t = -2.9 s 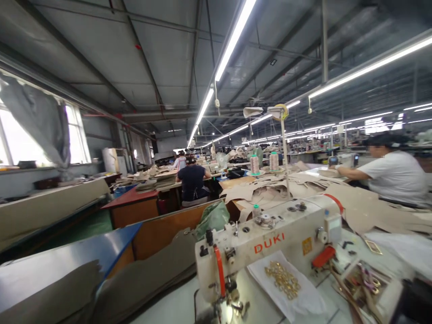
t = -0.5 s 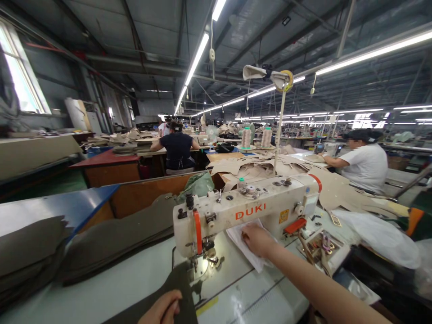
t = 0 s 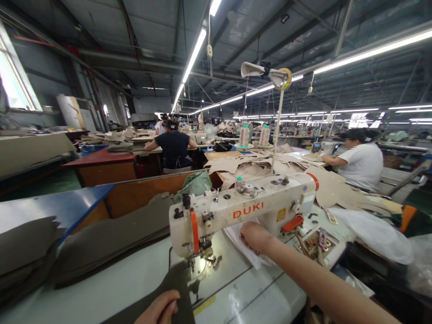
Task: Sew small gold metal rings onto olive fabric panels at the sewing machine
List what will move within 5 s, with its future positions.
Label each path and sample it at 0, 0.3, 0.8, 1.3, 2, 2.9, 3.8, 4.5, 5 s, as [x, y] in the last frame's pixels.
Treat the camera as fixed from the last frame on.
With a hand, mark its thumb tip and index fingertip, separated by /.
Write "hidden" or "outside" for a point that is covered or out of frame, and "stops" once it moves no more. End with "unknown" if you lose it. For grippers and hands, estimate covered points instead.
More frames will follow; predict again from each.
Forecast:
small gold metal ring: hidden [241, 239] [217, 287] [186, 298] [183, 305] [180, 312] outside [185, 312] [184, 314]
small olive fabric strip: hidden hidden hidden [178, 309] [177, 311] [176, 319] outside [187, 313] [187, 312]
right hand: [240, 238]/[243, 240] [243, 243]/[240, 244] [219, 290]/[215, 285] [188, 296]/[186, 298] [185, 303]/[187, 296] [178, 315]/[185, 311] [188, 323]/outside [192, 314]/[189, 323] [186, 313]/[189, 314]

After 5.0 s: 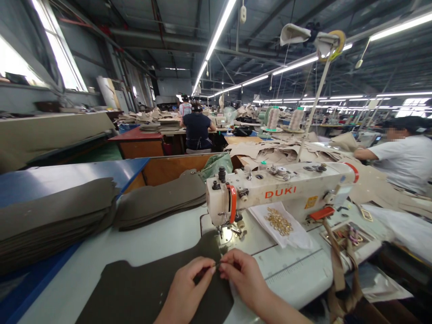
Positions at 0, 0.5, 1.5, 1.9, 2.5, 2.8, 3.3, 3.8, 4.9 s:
olive fabric panel: [154, 290] [154, 290] [154, 309] stops
small gold metal ring: [217, 266] [217, 267] [212, 261] [213, 258] hidden hidden hidden hidden hidden
small olive fabric strip: [219, 265] [219, 268] [217, 260] [217, 258] [218, 254] [219, 254] [219, 255] [219, 256] [219, 262]
left hand: [216, 269]/[217, 272] [216, 270]/[219, 276] [210, 280]/[212, 259] [211, 264]/[214, 258] [215, 258]/[219, 265] [215, 257]/[219, 263] [216, 257]/[219, 263] [218, 256]/[219, 264] [218, 260]/[219, 265]
right hand: [219, 266]/[221, 267] [219, 268]/[218, 271] [220, 262]/[221, 264] [221, 257]/[219, 262] [221, 252]/[219, 257] [226, 258]/[223, 262] [224, 262]/[224, 264] [235, 284]/[232, 280] [221, 289]/[218, 286]

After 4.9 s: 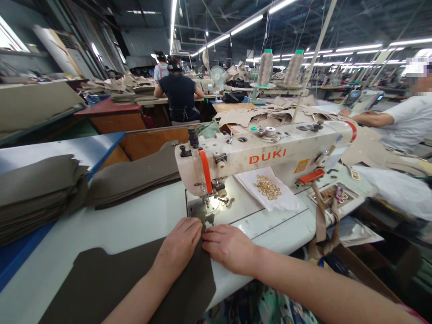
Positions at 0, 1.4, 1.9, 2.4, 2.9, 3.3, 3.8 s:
olive fabric panel: [131, 281] [131, 281] [131, 281] [130, 280] [146, 251] [148, 247] [147, 244]
small olive fabric strip: [203, 230] [203, 228] [202, 227] [202, 227] [208, 209] [207, 206] [207, 206]
left hand: [201, 229]/[204, 233] [200, 229]/[203, 233] [201, 228]/[205, 231] [197, 232]/[204, 229] [204, 213]/[210, 211] [203, 209]/[209, 207] [203, 207]/[208, 207]
right hand: [205, 253]/[203, 250] [206, 245]/[205, 243] [207, 245]/[205, 243] [205, 242]/[205, 241] [211, 222]/[212, 223] [210, 218]/[211, 220] [210, 217]/[210, 219]

